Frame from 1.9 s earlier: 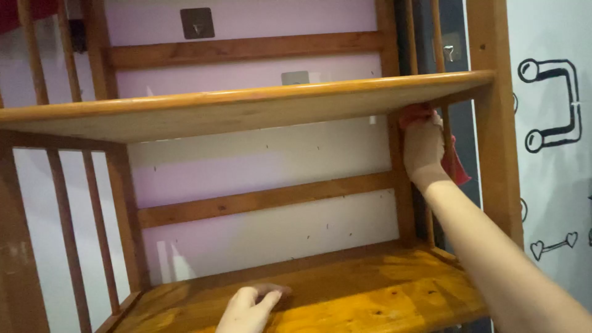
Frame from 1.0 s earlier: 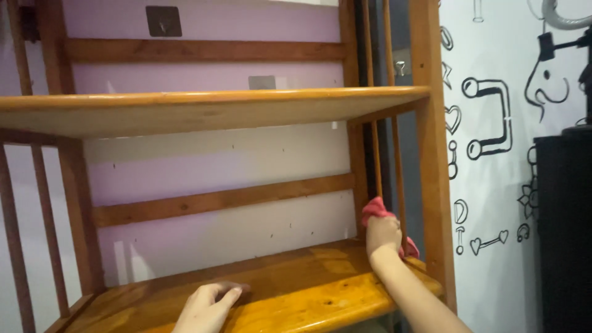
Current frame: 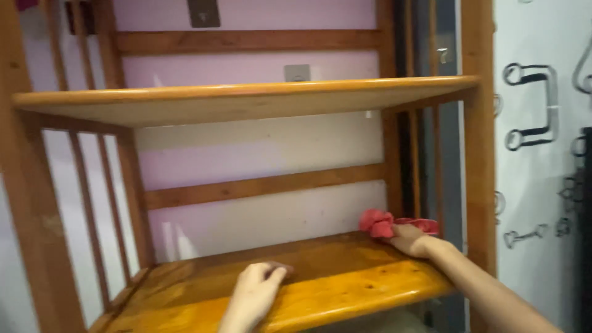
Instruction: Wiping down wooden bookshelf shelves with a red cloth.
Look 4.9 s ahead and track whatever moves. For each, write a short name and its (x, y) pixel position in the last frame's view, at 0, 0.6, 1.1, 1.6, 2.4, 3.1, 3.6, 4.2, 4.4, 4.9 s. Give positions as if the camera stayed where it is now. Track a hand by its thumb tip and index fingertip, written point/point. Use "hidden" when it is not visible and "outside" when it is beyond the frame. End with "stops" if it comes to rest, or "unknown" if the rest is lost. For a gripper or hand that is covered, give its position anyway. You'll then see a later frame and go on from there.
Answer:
red cleaning cloth: (385, 224) (378, 224) (368, 232) (285, 256) (206, 176) (220, 188) (369, 175) (379, 193) (377, 193) (356, 194)
left hand: (282, 270)/(286, 270) (282, 273)/(289, 275) (285, 271)/(292, 271) (65, 234)/(58, 226) (58, 197)/(69, 204) (64, 197)/(70, 206) (56, 200)/(59, 203) (57, 197)/(58, 193) (61, 197)/(64, 200) (61, 194)/(66, 203)
right hand: (385, 240)/(387, 238) (379, 236)/(381, 235) (370, 246)/(372, 252) (286, 275)/(284, 273) (208, 171)/(220, 167) (216, 205)/(211, 195) (367, 188)/(363, 179) (385, 180)/(372, 166) (383, 182)/(371, 167) (360, 182)/(351, 178)

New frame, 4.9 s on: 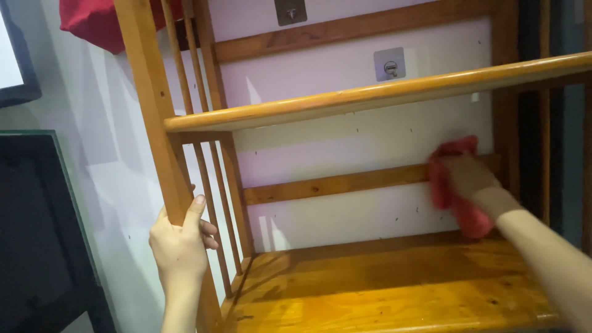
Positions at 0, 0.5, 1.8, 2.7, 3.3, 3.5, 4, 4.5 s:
red cleaning cloth: (450, 185) (383, 188) (275, 213) (260, 181) (274, 194) (266, 230) (276, 243) (284, 244)
left hand: (199, 196)/(200, 202) (203, 194)/(205, 202) (212, 198)/(215, 199) (210, 186)/(217, 192) (209, 187)/(215, 196) (210, 189)/(212, 193) (214, 189)/(218, 199) (213, 187)/(215, 194)
right hand: (454, 173)/(442, 167) (380, 176)/(374, 176) (263, 197)/(259, 192) (250, 181)/(237, 155) (261, 220)/(258, 220) (274, 251)/(261, 253) (274, 267)/(255, 261) (269, 265)/(256, 258)

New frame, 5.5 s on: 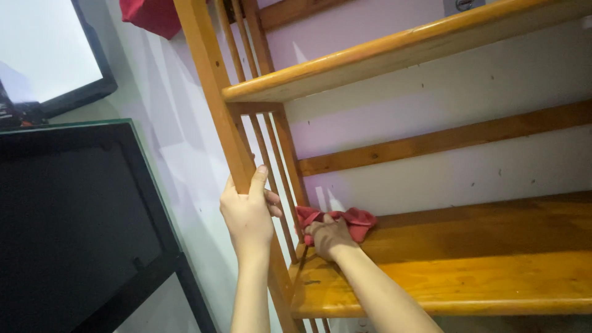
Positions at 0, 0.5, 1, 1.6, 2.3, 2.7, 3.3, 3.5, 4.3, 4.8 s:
right hand: (323, 243)/(305, 232) (321, 228)/(316, 223) (322, 237)/(307, 228) (320, 241)/(304, 231) (311, 234)/(306, 229) (325, 215)/(324, 212) (311, 236)/(307, 231) (312, 240)/(309, 239) (323, 253)/(299, 248) (314, 260)/(294, 246)

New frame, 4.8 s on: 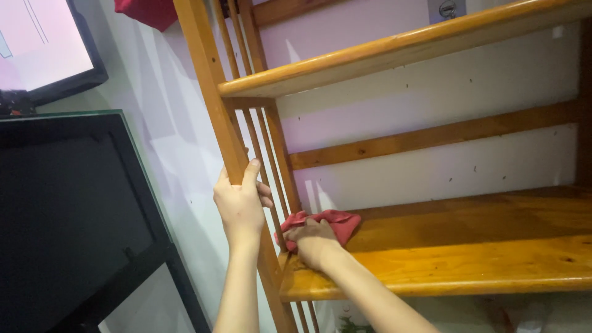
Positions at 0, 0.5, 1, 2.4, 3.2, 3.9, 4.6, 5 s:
red cleaning cloth: (324, 223) (322, 223) (323, 223) (314, 238) (314, 251) (333, 220) (336, 211) (336, 212)
right hand: (302, 249)/(283, 237) (308, 242)/(292, 236) (299, 237)/(295, 240) (313, 265)/(291, 266) (316, 278)/(297, 276) (295, 238)/(304, 232) (300, 218)/(306, 218) (305, 205)/(301, 193)

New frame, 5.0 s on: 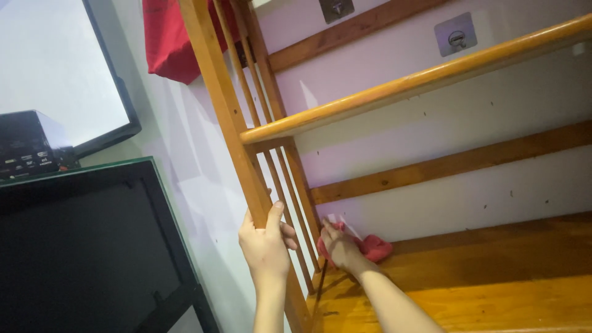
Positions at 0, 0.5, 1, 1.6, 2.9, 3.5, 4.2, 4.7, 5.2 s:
red cleaning cloth: (361, 245) (365, 246) (316, 216) (305, 181) (294, 229) (323, 308) outside outside outside
left hand: (277, 203)/(275, 196) (278, 201)/(280, 203) (283, 205)/(278, 195) (279, 204)/(282, 207) (230, 227)/(237, 217) (276, 231)/(251, 209) (270, 245)/(242, 221) (277, 244)/(246, 224) unknown
right hand: (327, 239)/(323, 227) (330, 237)/(337, 235) (321, 194)/(319, 189) (300, 162)/(300, 151) (289, 236)/(272, 224) (326, 316)/(322, 311) outside outside outside

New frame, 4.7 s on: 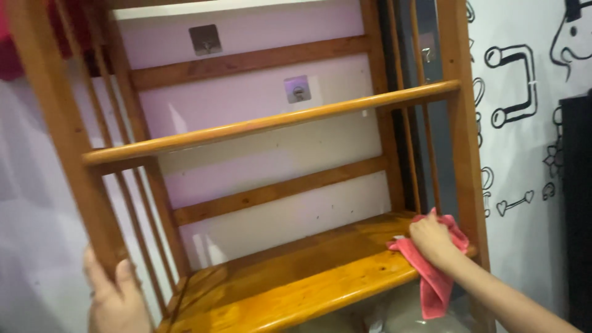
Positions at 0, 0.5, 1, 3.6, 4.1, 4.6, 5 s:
red cleaning cloth: (429, 259) (395, 239) (396, 242) (408, 144) (377, 152) (205, 197) (149, 233)
right hand: (419, 230)/(422, 231) (393, 219)/(394, 219) (394, 220)/(399, 222) (422, 106)/(421, 95) (391, 116)/(394, 104) (208, 157)/(199, 151) (134, 194)/(123, 175)

